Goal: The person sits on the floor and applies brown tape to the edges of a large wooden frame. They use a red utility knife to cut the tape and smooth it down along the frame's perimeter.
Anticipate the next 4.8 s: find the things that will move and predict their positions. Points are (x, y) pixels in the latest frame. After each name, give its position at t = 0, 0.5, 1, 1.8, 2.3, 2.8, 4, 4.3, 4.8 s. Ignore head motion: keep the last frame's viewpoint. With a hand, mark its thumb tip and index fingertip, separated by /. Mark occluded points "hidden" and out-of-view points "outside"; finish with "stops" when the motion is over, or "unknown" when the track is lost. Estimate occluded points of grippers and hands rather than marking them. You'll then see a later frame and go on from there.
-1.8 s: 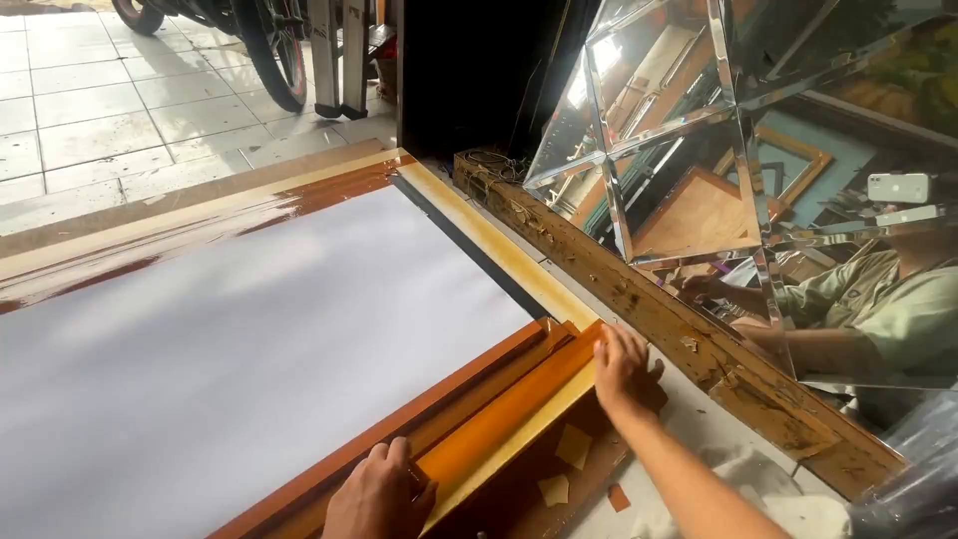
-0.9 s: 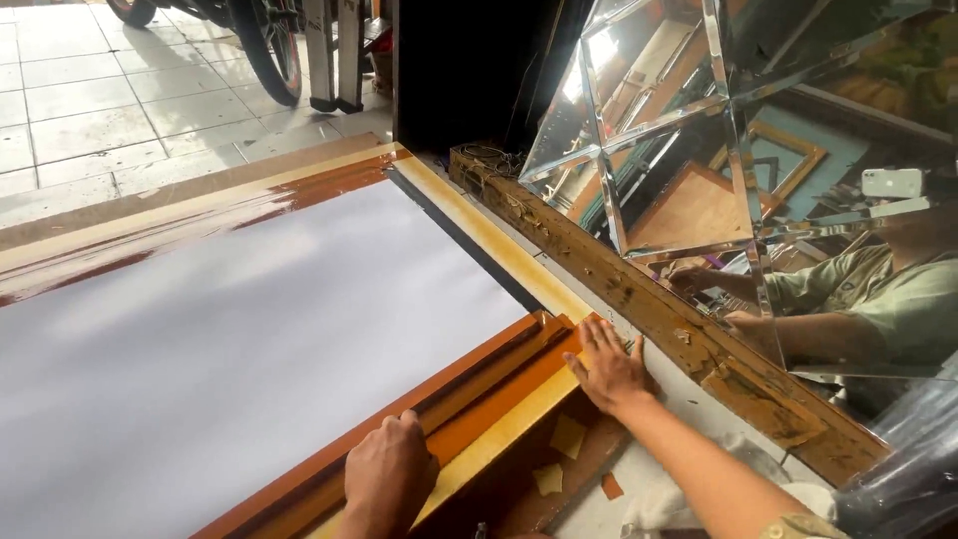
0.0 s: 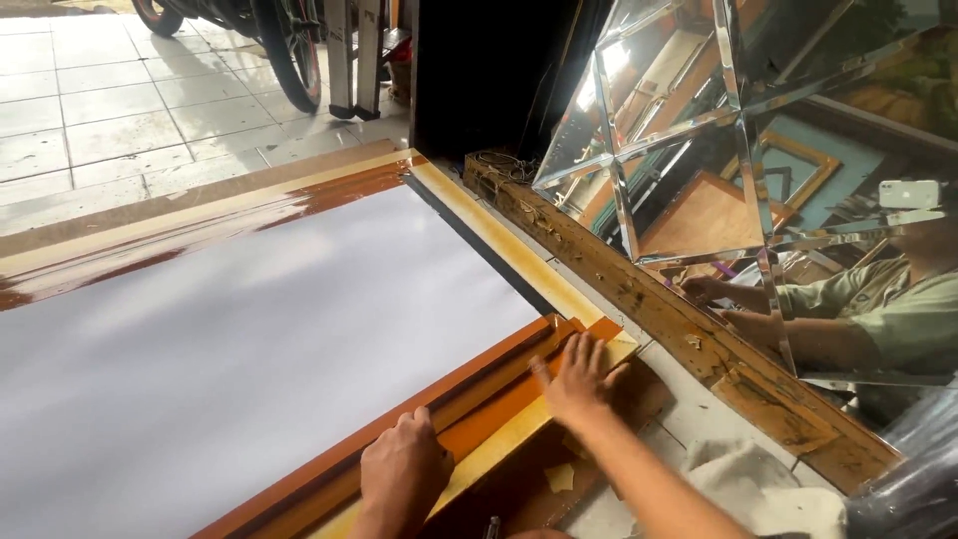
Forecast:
brown packing tape roll: (431, 455) (381, 500) outside outside outside outside outside outside outside
left hand: (426, 453)/(422, 452) (358, 501)/(369, 465) outside outside outside outside outside stops
right hand: (532, 355)/(577, 331) (466, 433)/(494, 393) (489, 428)/(496, 392) outside/(312, 520) outside/(302, 528) outside/(296, 537) (450, 453)/(496, 404) (409, 456)/(478, 407) outside/(379, 486)

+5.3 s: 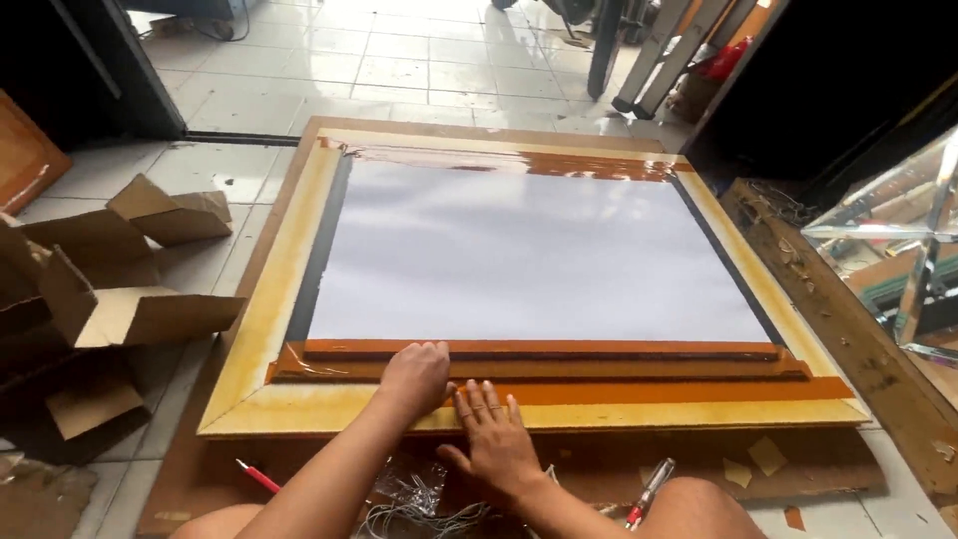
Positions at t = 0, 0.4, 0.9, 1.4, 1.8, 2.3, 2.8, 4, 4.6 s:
brown packing tape roll: (437, 389) (338, 377) (195, 385) (188, 383) (197, 373) (170, 374) (183, 375) (191, 372) (191, 376)
left hand: (455, 387)/(438, 366) (308, 374)/(345, 354) (205, 363)/(194, 360) (206, 362)/(160, 386) (232, 368)/(156, 359) (188, 364)/(135, 372) (211, 368)/(155, 371) (221, 376)/(166, 361) (222, 391)/(172, 364)
right hand: (437, 447)/(455, 388) (470, 430)/(475, 382) (471, 435)/(472, 387) (470, 431)/(472, 384) (470, 431)/(473, 384) (469, 431)/(472, 385) (471, 431)/(475, 383) (469, 432)/(471, 385) (327, 459)/(314, 414)

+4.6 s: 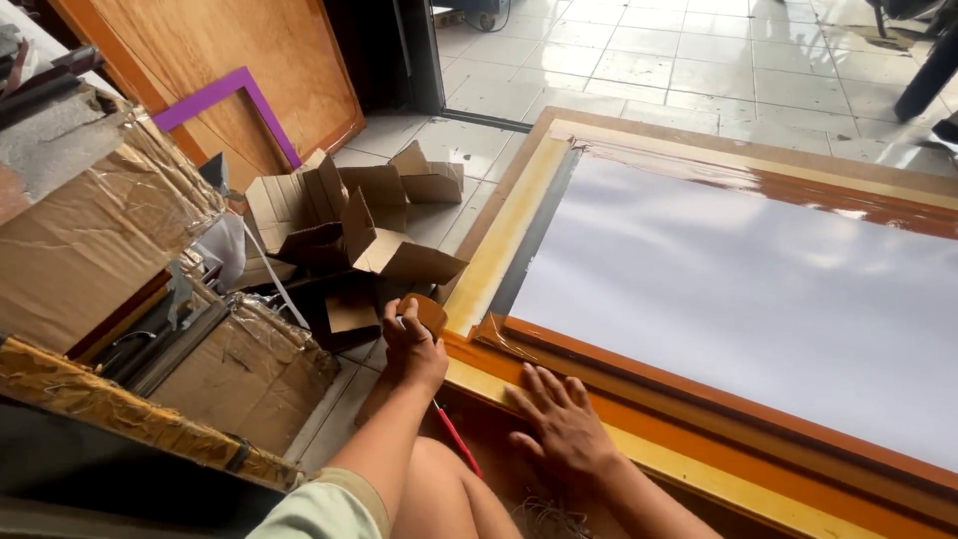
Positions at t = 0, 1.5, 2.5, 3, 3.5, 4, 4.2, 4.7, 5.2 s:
small grey cloth rag: hidden outside (623, 428) (459, 340) (504, 367) (436, 334) (432, 338) (434, 349) (454, 436)
small clear plastic bag: (577, 491) (577, 491) (577, 491) (577, 491) (577, 491) (577, 491) (577, 491) (577, 491) (426, 413)
left hand: (436, 338)/(413, 304) (671, 528)/(663, 456) (423, 409)/(424, 364) (422, 417)/(417, 365) (422, 420)/(418, 362) (418, 417)/(415, 361) (417, 417)/(414, 360) (414, 416)/(414, 359) (412, 407)/(415, 360)
right hand: (509, 435)/(505, 388) outside (589, 452)/(588, 402) (453, 381)/(447, 346) (515, 419)/(499, 377) (431, 371)/(430, 340) (434, 381)/(421, 346) (439, 384)/(437, 361) (399, 416)/(405, 409)

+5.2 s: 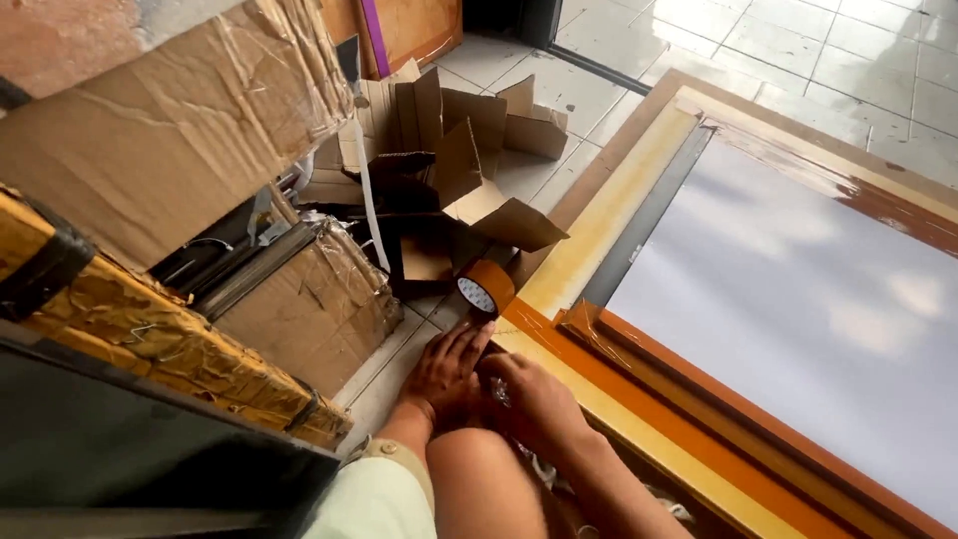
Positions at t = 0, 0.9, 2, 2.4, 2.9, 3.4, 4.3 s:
brown packing tape roll: (485, 287) (485, 287) (485, 287) (485, 287) (485, 287) (485, 287) (687, 358)
red utility knife: hidden (595, 331) (534, 296) (525, 296) (524, 293) (543, 270) (774, 385)
small clear plastic bag: (498, 391) (566, 326) hidden hidden hidden hidden hidden
right hand: (476, 392)/(482, 384) (590, 317)/(593, 312) (533, 299)/(525, 291) (527, 295)/(519, 290) (523, 290)/(525, 288) (548, 273)/(542, 265) (725, 371)/(727, 403)

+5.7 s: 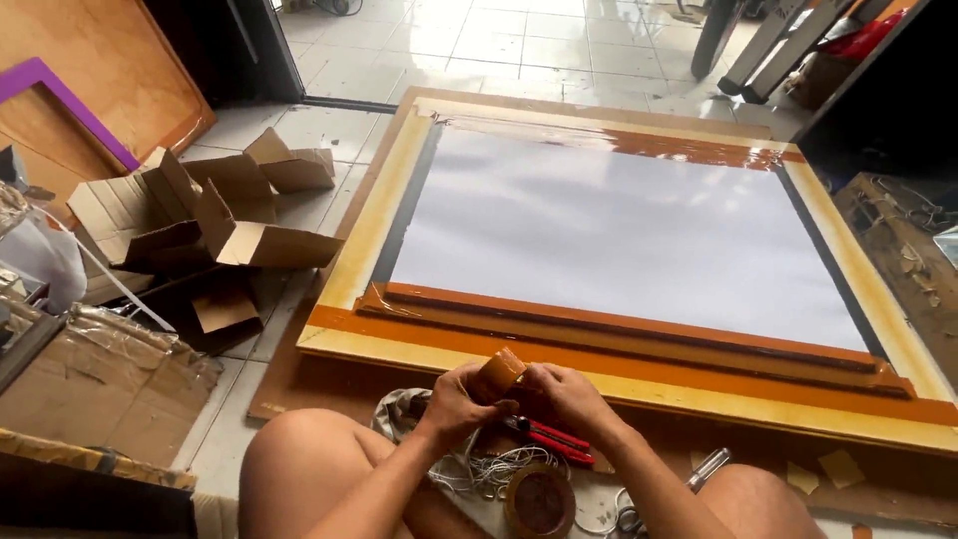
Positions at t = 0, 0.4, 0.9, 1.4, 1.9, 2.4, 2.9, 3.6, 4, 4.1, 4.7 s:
brown packing tape roll: (497, 376) (498, 386) (488, 384) (502, 390) (501, 388) (493, 376) (490, 374) (503, 373) (584, 356) (617, 370) (742, 385)
left hand: (517, 406)/(508, 386) (518, 414)/(502, 400) (514, 407)/(493, 401) (530, 424)/(488, 414) (529, 424)/(491, 410) (521, 410)/(484, 401) (518, 408)/(490, 393) (520, 408)/(487, 393) (590, 381)/(588, 346) (607, 387)/(608, 364) (770, 406)/(758, 376)
right hand: (528, 367)/(512, 377) (520, 368)/(521, 376) (560, 334)/(558, 346) (521, 362)/(522, 372) (521, 360)/(515, 360) (521, 362)/(522, 369) (521, 360)/(519, 363) (526, 352)/(523, 359) (774, 323)/(774, 327) (905, 359)/(907, 359) outside

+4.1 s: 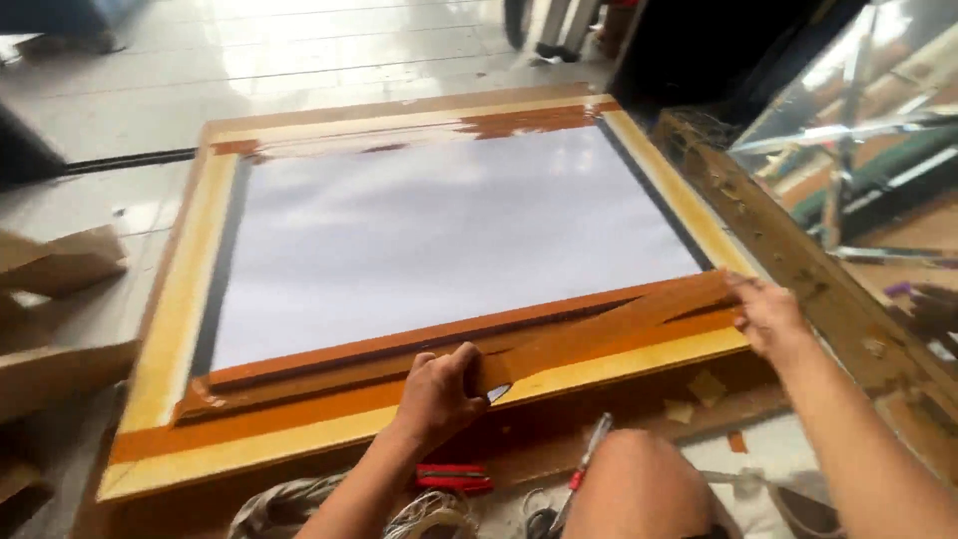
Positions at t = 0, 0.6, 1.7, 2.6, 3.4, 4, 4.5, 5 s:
brown packing tape roll: (485, 377) (608, 345) (596, 346) (600, 342) (604, 343) (721, 264) (597, 321) (575, 349)
left hand: (478, 401)/(471, 377) (630, 361)/(613, 335) (611, 365)/(592, 342) (605, 354)/(598, 342) (610, 356)/(604, 337) (766, 284)/(734, 227) (603, 337)/(595, 315) (565, 347)/(569, 347)
right hand: (726, 275)/(728, 274) (811, 302)/(807, 310) (787, 300)/(789, 313) (787, 302)/(789, 316) (747, 318)/(773, 299) (774, 344)/(757, 308) (768, 335)/(765, 304) (699, 348)/(717, 311)

